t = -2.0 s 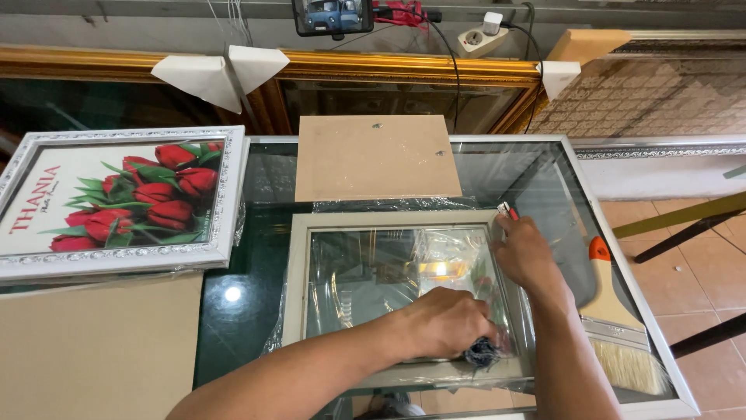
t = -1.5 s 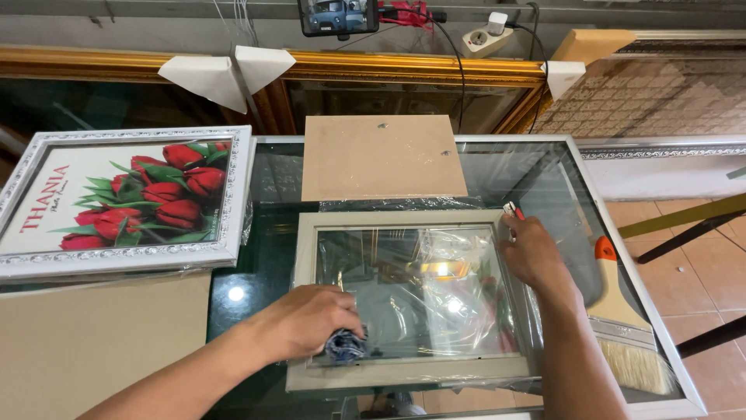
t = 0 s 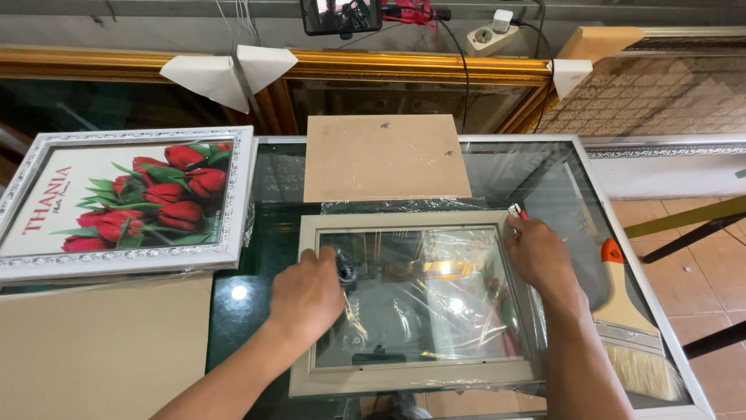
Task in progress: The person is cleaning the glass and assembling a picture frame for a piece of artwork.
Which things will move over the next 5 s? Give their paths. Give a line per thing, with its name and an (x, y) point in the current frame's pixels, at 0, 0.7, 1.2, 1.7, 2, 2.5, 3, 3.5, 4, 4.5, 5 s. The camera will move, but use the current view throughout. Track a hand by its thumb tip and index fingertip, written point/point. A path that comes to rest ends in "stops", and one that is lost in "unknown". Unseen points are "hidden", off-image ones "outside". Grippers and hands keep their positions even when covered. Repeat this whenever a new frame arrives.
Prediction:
blue-grey cleaning cloth: (345, 271) (337, 257) (331, 247) (472, 239) (478, 247) (471, 229) (394, 238) (316, 269) (445, 334) (375, 332) (513, 296)
left hand: (333, 283)/(327, 261) (492, 263)/(490, 255) (326, 258)/(317, 248) (450, 242)/(449, 237) (468, 258)/(458, 230) (306, 210)/(301, 207) (307, 211)/(302, 209) (310, 215)/(306, 215) (319, 218)/(310, 217) (319, 217)/(310, 217) (318, 221)/(307, 222)
right hand: (510, 240)/(509, 220) (510, 239)/(507, 220) (506, 237)/(506, 218) (503, 237)/(505, 219) (479, 249)/(473, 219) (475, 242)/(481, 227) (402, 258)/(405, 247) (319, 281)/(318, 273) (454, 336)/(449, 309) (391, 336)/(395, 328) (519, 306)/(525, 291)

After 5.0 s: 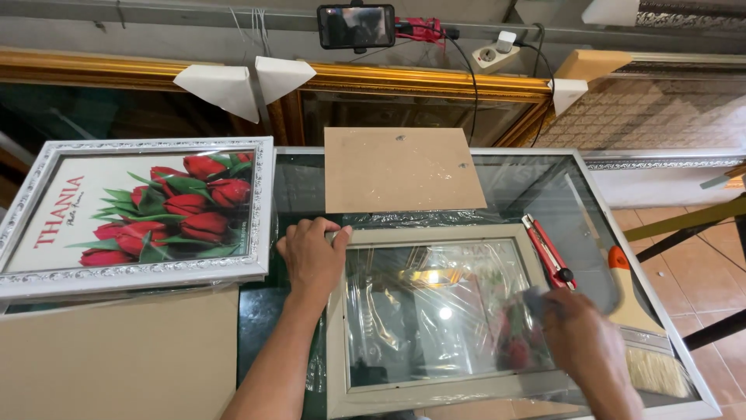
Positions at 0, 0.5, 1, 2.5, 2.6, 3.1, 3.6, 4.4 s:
blue-grey cleaning cloth: (537, 303) (433, 316) (371, 284) (453, 258) (390, 262) (511, 265) (360, 246) (423, 270)
right hand: (544, 313)/(548, 298) (446, 323)/(443, 304) (380, 316)/(371, 286) (449, 283)/(456, 263) (409, 285)/(400, 264) (502, 277)/(502, 263) (374, 273)/(356, 254) (427, 300)/(426, 268)

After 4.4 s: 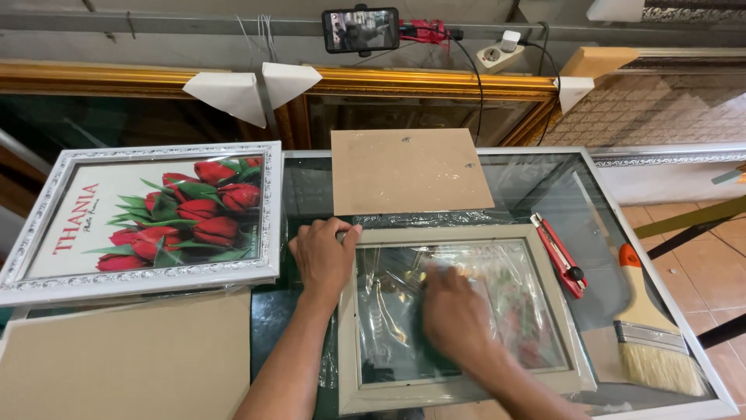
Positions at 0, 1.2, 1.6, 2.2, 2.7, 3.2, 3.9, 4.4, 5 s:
blue-grey cleaning cloth: (434, 268) (509, 314) (438, 312) (375, 325) (371, 251) (521, 246) (379, 331) (542, 289) (501, 280)
right hand: (439, 299)/(437, 267) (503, 332)/(485, 305) (451, 331)/(430, 307) (391, 340)/(366, 326) (388, 273)/(365, 260) (533, 263)/(518, 250) (400, 358)/(393, 322) (531, 308)/(528, 292) (486, 293)/(490, 269)

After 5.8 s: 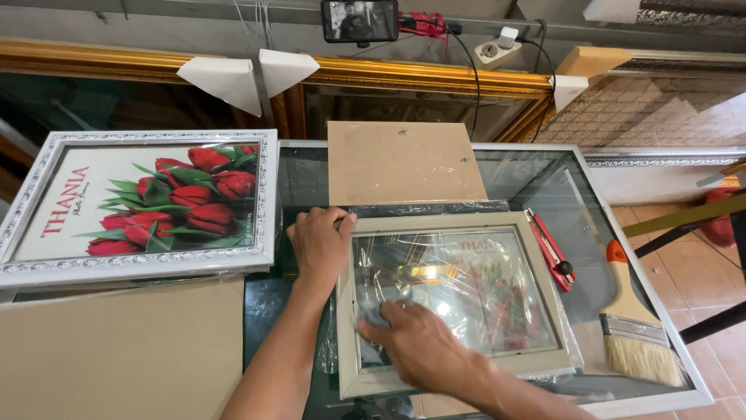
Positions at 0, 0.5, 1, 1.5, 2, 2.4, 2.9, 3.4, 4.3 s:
blue-grey cleaning cloth: (375, 317) (375, 235) (519, 229) (498, 311) (482, 282) (404, 280) (510, 258) (452, 251) (372, 343)
right hand: (388, 339)/(362, 323) (385, 255)/(365, 246) (520, 244)/(514, 243) (503, 338)/(496, 303) (479, 301)/(489, 264) (420, 315)/(420, 299) (505, 273)/(513, 265) (458, 262)/(459, 244) (393, 352)/(371, 339)

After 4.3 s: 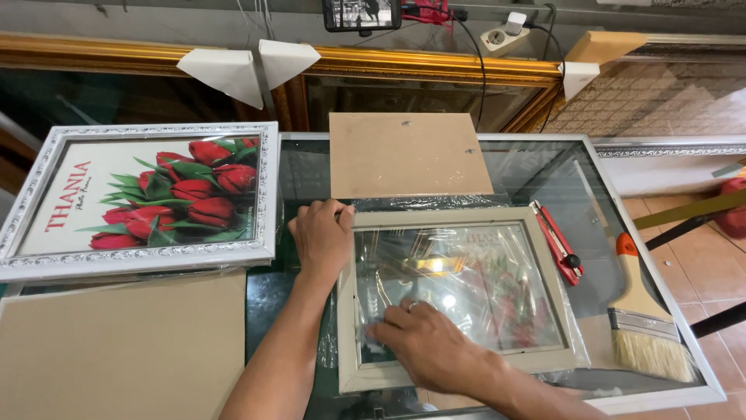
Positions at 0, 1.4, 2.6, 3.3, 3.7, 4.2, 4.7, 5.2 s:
blue-grey cleaning cloth: (374, 336) (442, 255) (379, 228) (475, 220) (520, 220) (531, 269) (505, 325) (395, 320)
left hand: (350, 209)/(343, 211) (451, 266)/(450, 231) (377, 243)/(369, 234) (470, 242)/(466, 234) (510, 234)/(506, 228) (522, 285)/(519, 282) (487, 334)/(504, 334) (374, 340)/(399, 327)
right hand: (395, 345)/(373, 332) (457, 250)/(447, 232) (525, 224)/(533, 215) (535, 229)/(528, 214) (531, 236)/(528, 215) (529, 241)/(524, 216) stops

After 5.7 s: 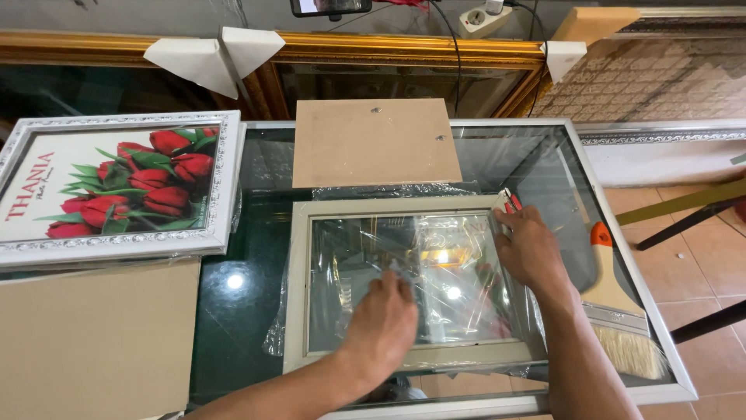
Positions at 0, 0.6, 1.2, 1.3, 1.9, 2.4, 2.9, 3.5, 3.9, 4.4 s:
blue-grey cleaning cloth: (396, 272) (402, 253) (418, 248) (404, 247) (322, 246) (450, 212) (499, 313) (448, 236) (494, 215) (376, 223)
left hand: (400, 310)/(396, 290) (399, 284)/(397, 273) (417, 278)/(415, 266) (459, 275)/(455, 263) (319, 262)/(315, 259) (445, 242)/(443, 232) (480, 314)/(492, 308) (446, 230)/(444, 214) (308, 210)/(298, 196) (302, 212)/(295, 203)
right hand: (503, 238)/(498, 212) (504, 235)/(499, 213) (506, 233)/(499, 211) (506, 233)/(500, 211) (500, 236)/(496, 213) (501, 234)/(497, 212) (504, 233)/(497, 211) (459, 242)/(450, 218) (510, 233)/(497, 213) (382, 251)/(379, 229)

